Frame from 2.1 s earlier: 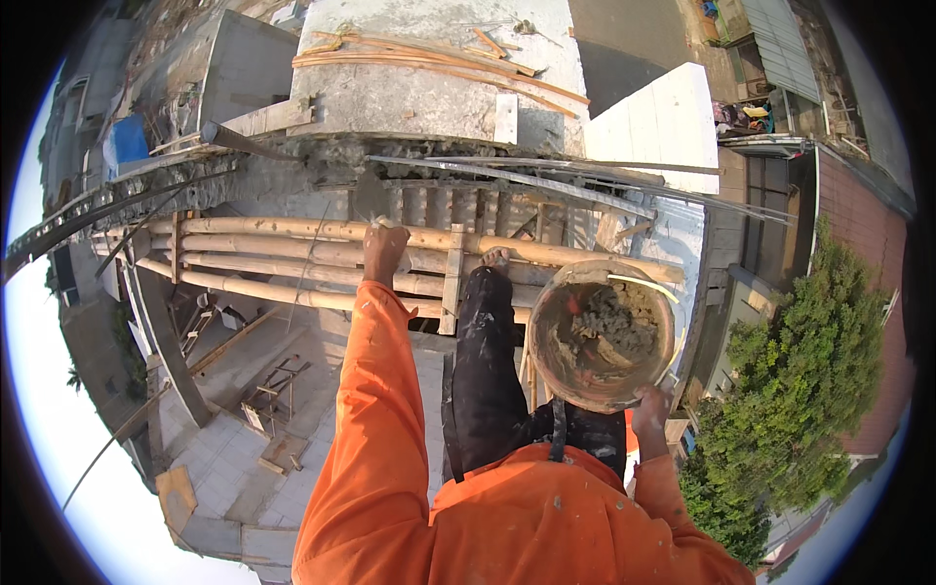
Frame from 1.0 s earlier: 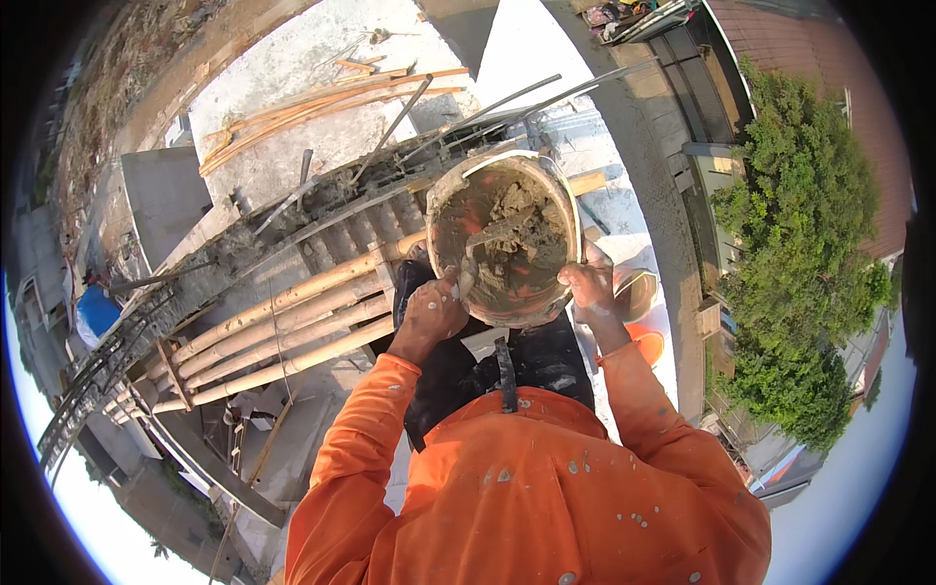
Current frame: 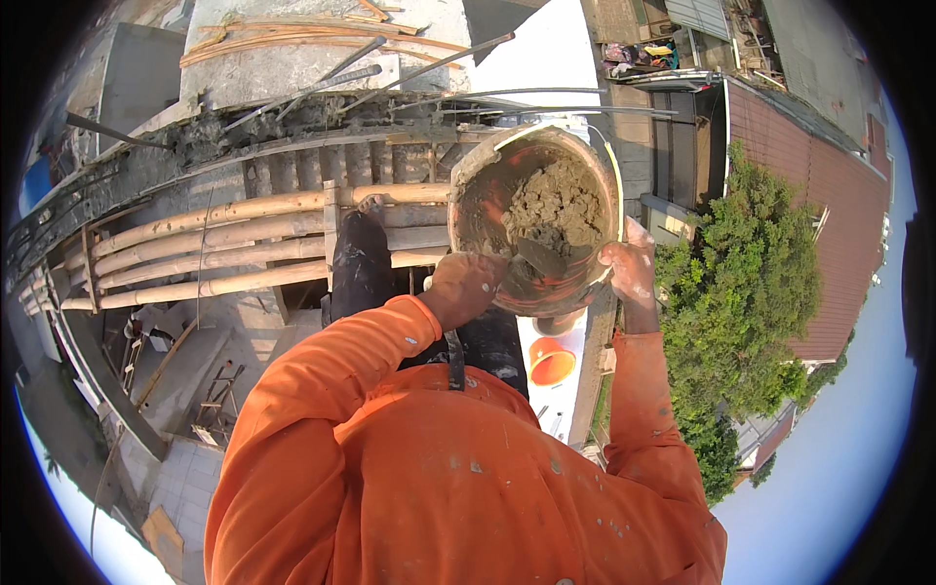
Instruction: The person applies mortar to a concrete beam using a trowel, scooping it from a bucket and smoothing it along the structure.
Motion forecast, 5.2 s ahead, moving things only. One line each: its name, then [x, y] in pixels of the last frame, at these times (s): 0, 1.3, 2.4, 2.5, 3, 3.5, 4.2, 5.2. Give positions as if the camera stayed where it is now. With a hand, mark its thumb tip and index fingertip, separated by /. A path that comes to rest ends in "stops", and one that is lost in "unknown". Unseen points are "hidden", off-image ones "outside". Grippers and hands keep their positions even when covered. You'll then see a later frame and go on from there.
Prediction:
mortar bucket: [535, 221] [520, 230] [499, 245] [496, 243] [496, 239] [488, 237] [505, 245] [498, 249]
metal trowel: [534, 259] [513, 248] [463, 231] [461, 225] [443, 246] [457, 254] [477, 264] [339, 182]
left hand: [485, 274]/[489, 260] [470, 270]/[474, 249] [453, 255]/[456, 233] [446, 254]/[452, 233] [424, 270]/[431, 246] [418, 232]/[415, 226] [444, 272]/[463, 265] [354, 173]/[352, 183]
right hand: [605, 245]/[600, 217] [565, 272]/[565, 247] [513, 311]/[517, 287] [509, 309]/[511, 288] [510, 304]/[511, 286] [494, 307]/[497, 303] [529, 318]/[530, 291] [542, 307]/[544, 294]

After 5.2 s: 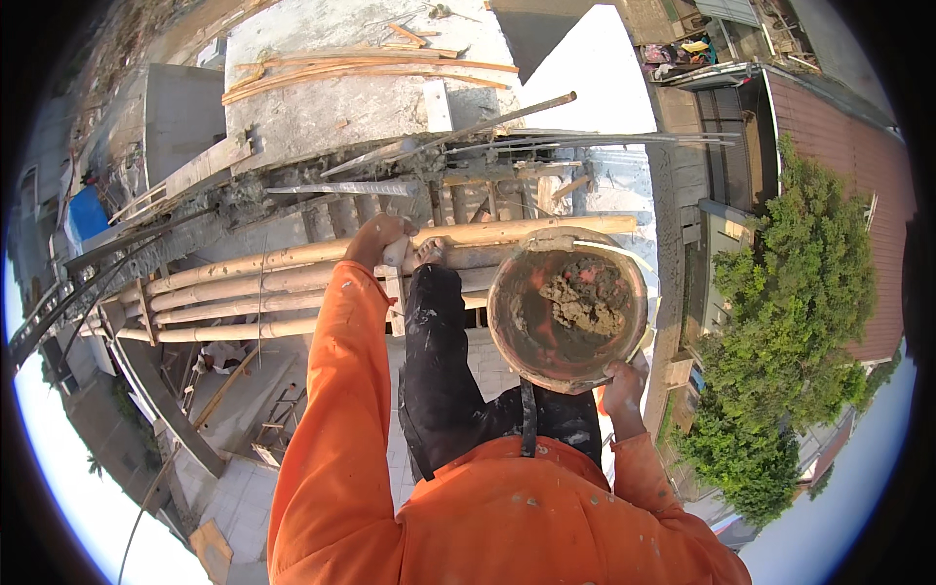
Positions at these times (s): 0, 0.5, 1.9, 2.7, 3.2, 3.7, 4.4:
mortar bucket: [567, 309] [565, 311] [582, 303] [586, 293] [585, 291] [580, 297] [576, 299]
metal trowel: [398, 243] [411, 197] [433, 150] [421, 158] [399, 165] [412, 152] [399, 162]
left hand: [413, 234]/[412, 243] [413, 219]/[411, 201] [415, 155]/[413, 147] [412, 181]/[412, 161] [404, 189]/[397, 181] [408, 182]/[411, 161] [396, 194]/[397, 178]
right hand: [613, 368]/[614, 355] [601, 370]/[608, 349] [604, 361]/[611, 344] [606, 349]/[614, 332] [604, 347]/[613, 331] [597, 351]/[604, 337] [597, 351]/[605, 337]

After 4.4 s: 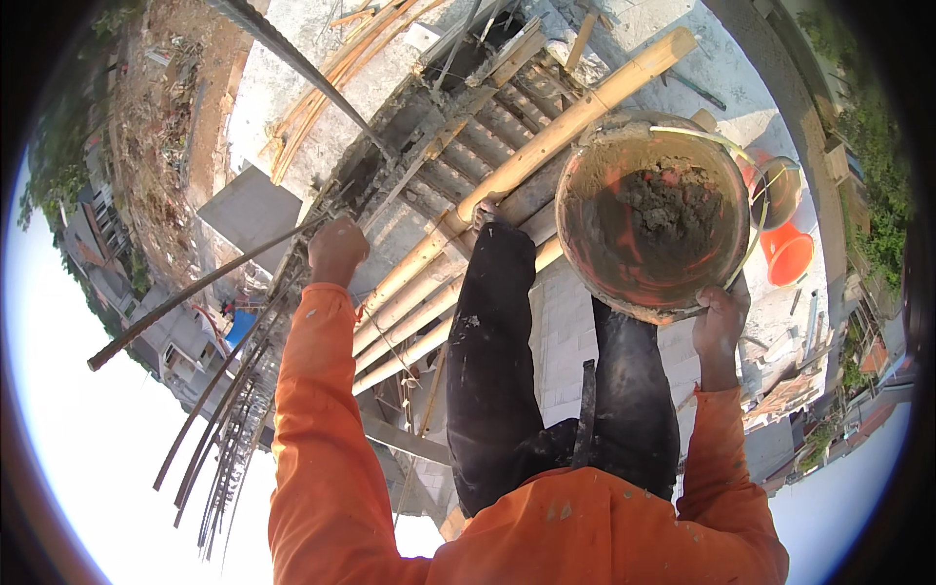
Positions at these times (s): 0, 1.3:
mortar bucket: [652, 218] [631, 205]
metal trowel: [333, 211] [302, 245]
left hand: [354, 243]/[351, 220] [300, 265]/[303, 251]
right hand: [709, 293]/[717, 260] [693, 282]/[703, 244]

